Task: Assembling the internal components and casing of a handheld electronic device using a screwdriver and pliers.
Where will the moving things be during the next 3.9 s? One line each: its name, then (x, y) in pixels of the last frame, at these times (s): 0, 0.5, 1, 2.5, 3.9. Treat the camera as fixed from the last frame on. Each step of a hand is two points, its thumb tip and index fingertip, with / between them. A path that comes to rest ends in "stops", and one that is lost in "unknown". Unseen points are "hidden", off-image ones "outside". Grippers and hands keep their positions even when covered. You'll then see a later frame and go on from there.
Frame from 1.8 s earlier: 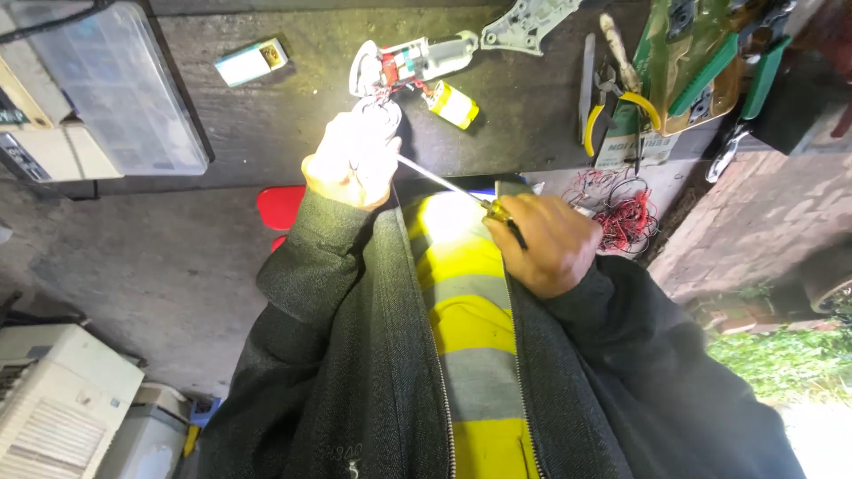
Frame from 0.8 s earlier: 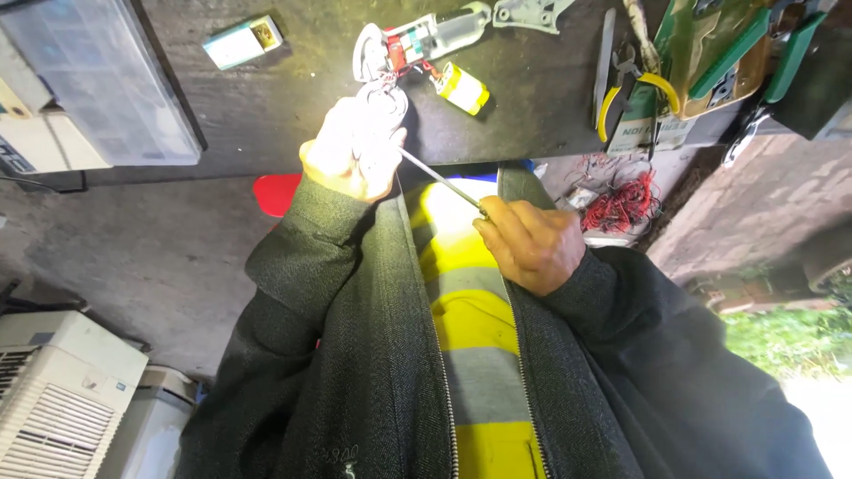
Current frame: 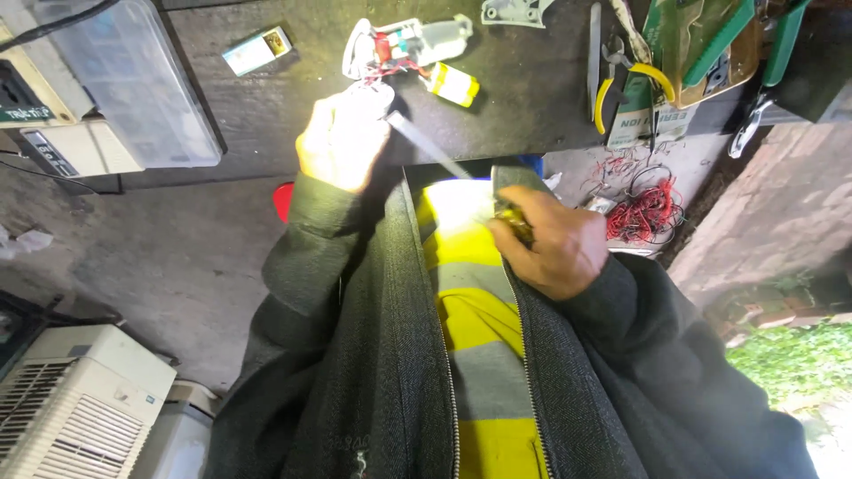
opened white cordless drill with wired battery: (378, 75) (389, 70) (396, 73) (392, 88) (389, 86)
long screwdriver with yellow-black handle: (477, 186) (482, 185) (491, 177) (490, 172) (482, 180)
left hand: (379, 121)/(372, 89) (376, 113)/(373, 91) (398, 114)/(386, 96) (405, 131)/(390, 109) (401, 133)/(377, 105)
right hand: (492, 216)/(500, 191) (495, 207)/(498, 186) (507, 191)/(513, 185) (506, 196)/(517, 186) (492, 198)/(513, 182)

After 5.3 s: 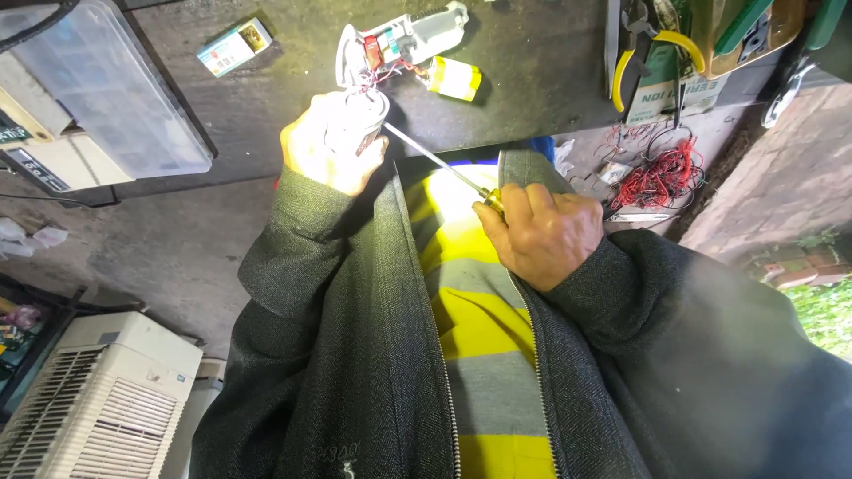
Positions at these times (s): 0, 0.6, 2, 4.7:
left hand: (386, 138)/(352, 100) (383, 134)/(355, 103) (389, 130)/(381, 116) (382, 154)/(322, 124)

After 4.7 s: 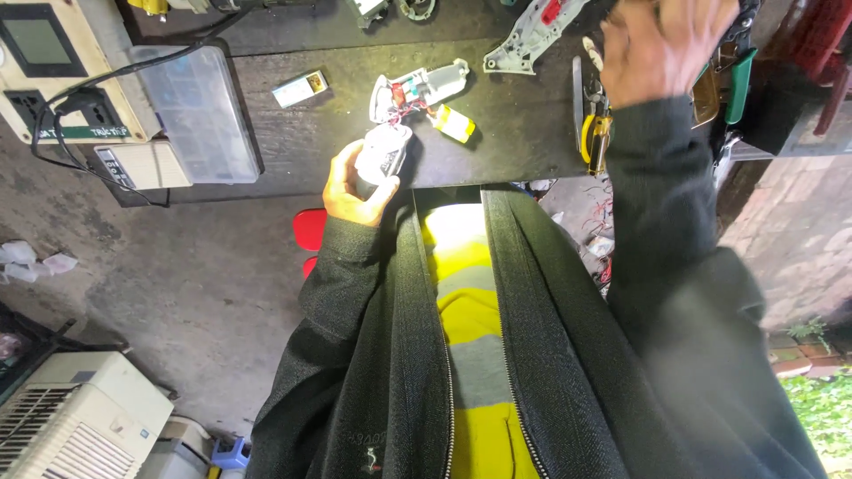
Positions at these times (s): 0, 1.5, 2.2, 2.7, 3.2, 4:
opened white cordless drill with wired battery: (395, 120) (385, 143) (384, 143) (386, 143) (398, 139) (392, 147)
small metal snap ring: hidden hidden hidden (439, 166) (426, 184) hidden
left hand: (401, 171)/(357, 143) (375, 183)/(370, 147) (368, 186)/(370, 147) (373, 184)/(372, 144) (388, 197)/(385, 173) (447, 207)/(455, 206)

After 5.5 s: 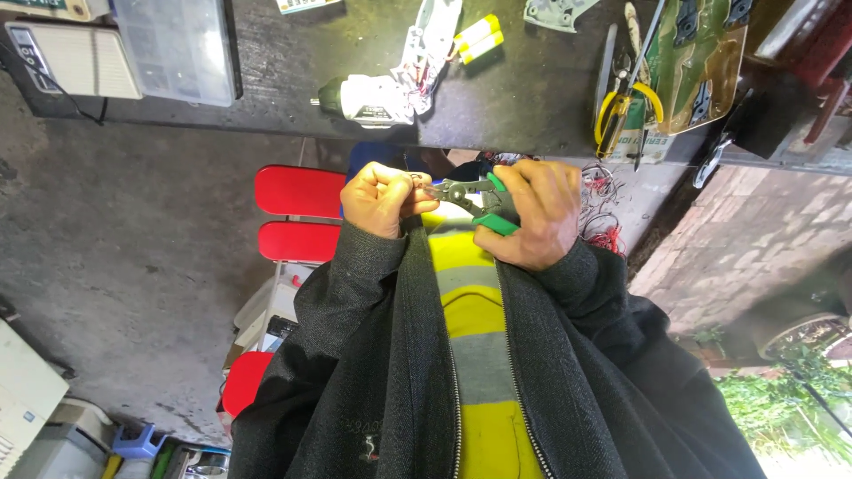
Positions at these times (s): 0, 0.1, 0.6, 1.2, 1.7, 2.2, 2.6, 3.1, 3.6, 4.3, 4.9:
green-handled snap ring pliers: (487, 201) (486, 197) (488, 195) (490, 194) (488, 197) (485, 197) (482, 198) (481, 198) (479, 195) (496, 178) (486, 162)
small metal snap ring: (418, 184) (417, 179) (421, 178) (422, 178) (420, 180) (422, 180) (421, 179) (420, 177) (418, 175) (435, 142) (427, 113)
left hand: (411, 177)/(409, 181) (409, 175)/(408, 179) (414, 174)/(414, 178) (418, 176)/(418, 179) (417, 179)/(418, 183) (416, 179)/(416, 182) (416, 176)/(417, 179) (413, 174)/(415, 179) (411, 173)/(412, 178) (353, 130)/(319, 73) (365, 135)/(351, 83)
right hand: (472, 217)/(496, 171) (469, 213)/(496, 168) (474, 209)/(496, 168) (476, 206)/(498, 168) (472, 211)/(497, 172) (470, 211)/(498, 176) (460, 212)/(498, 176) (462, 212)/(498, 176) (457, 213)/(495, 170) (491, 201)/(517, 152) (467, 182)/(509, 137)

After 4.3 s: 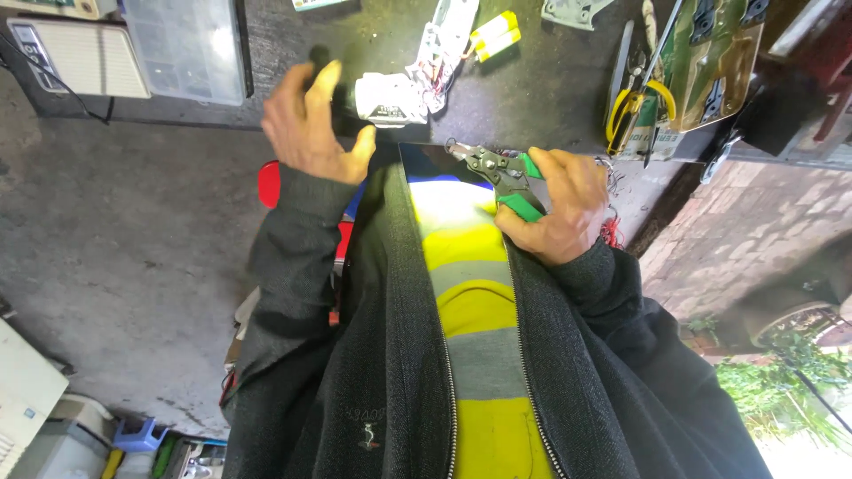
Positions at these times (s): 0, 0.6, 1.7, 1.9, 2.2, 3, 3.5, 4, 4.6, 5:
opened white cordless drill with wired battery: (418, 80) (417, 81) (419, 77) (420, 71) (416, 57) (431, 60) (431, 60) (434, 60) stops
green-handled snap ring pliers: (513, 180) (506, 165) (523, 158) (525, 160) (527, 146) (517, 83) (499, 74) (495, 74) (480, 71) (472, 67)
small metal snap ring: (451, 144) (446, 116) (466, 105) (464, 106) (449, 103) (426, 77) (423, 71) (428, 74) hidden hidden
left hand: (366, 130)/(335, 74) (378, 136)/(365, 83) (397, 128)/(369, 91) (406, 115)/(380, 74) (407, 103)/(380, 48) (443, 118)/(450, 68) (436, 118)/(448, 70) (438, 114)/(450, 69) (445, 118)/(451, 67) (444, 118)/(452, 68)
right hand: (507, 203)/(534, 154) (486, 185)/(529, 140) (500, 167)/(546, 130) (499, 170)/(549, 129) (503, 161)/(549, 112) (501, 130)/(568, 39) outside/(546, 30) (529, 5)/(542, 42) (540, 8)/(542, 63) outside/(532, 59)

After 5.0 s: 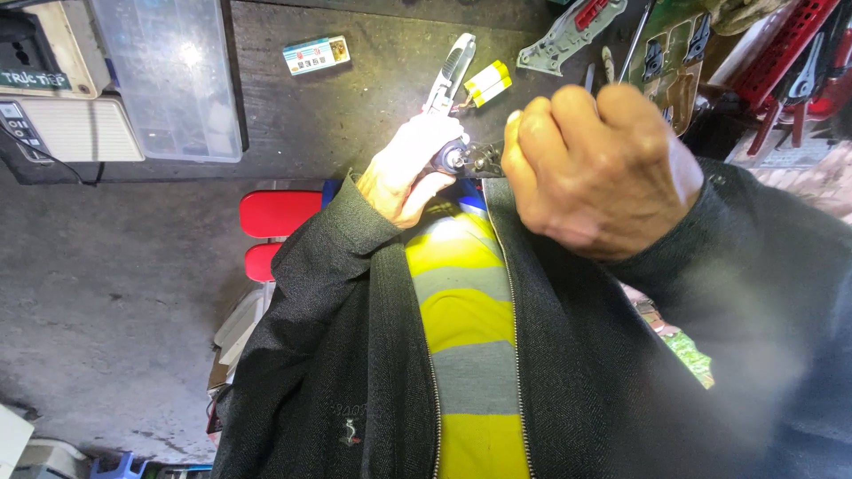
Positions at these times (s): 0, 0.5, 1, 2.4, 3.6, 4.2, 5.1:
green-handled snap ring pliers: (493, 160) (508, 153) (514, 138) (522, 140) (526, 148) (519, 153) (517, 159)
left hand: (448, 172)/(454, 130) (445, 169)/(449, 127) (445, 171)/(450, 129) (451, 170)/(430, 140) (459, 167)/(454, 138) (455, 172)/(448, 122) (460, 172)/(457, 129)
right hand: (523, 106)/(542, 153) (526, 87)/(539, 94) (526, 100)/(534, 133) (533, 119)/(557, 169) (532, 184)/(570, 104) (544, 86)/(561, 123) (550, 98)/(570, 153)

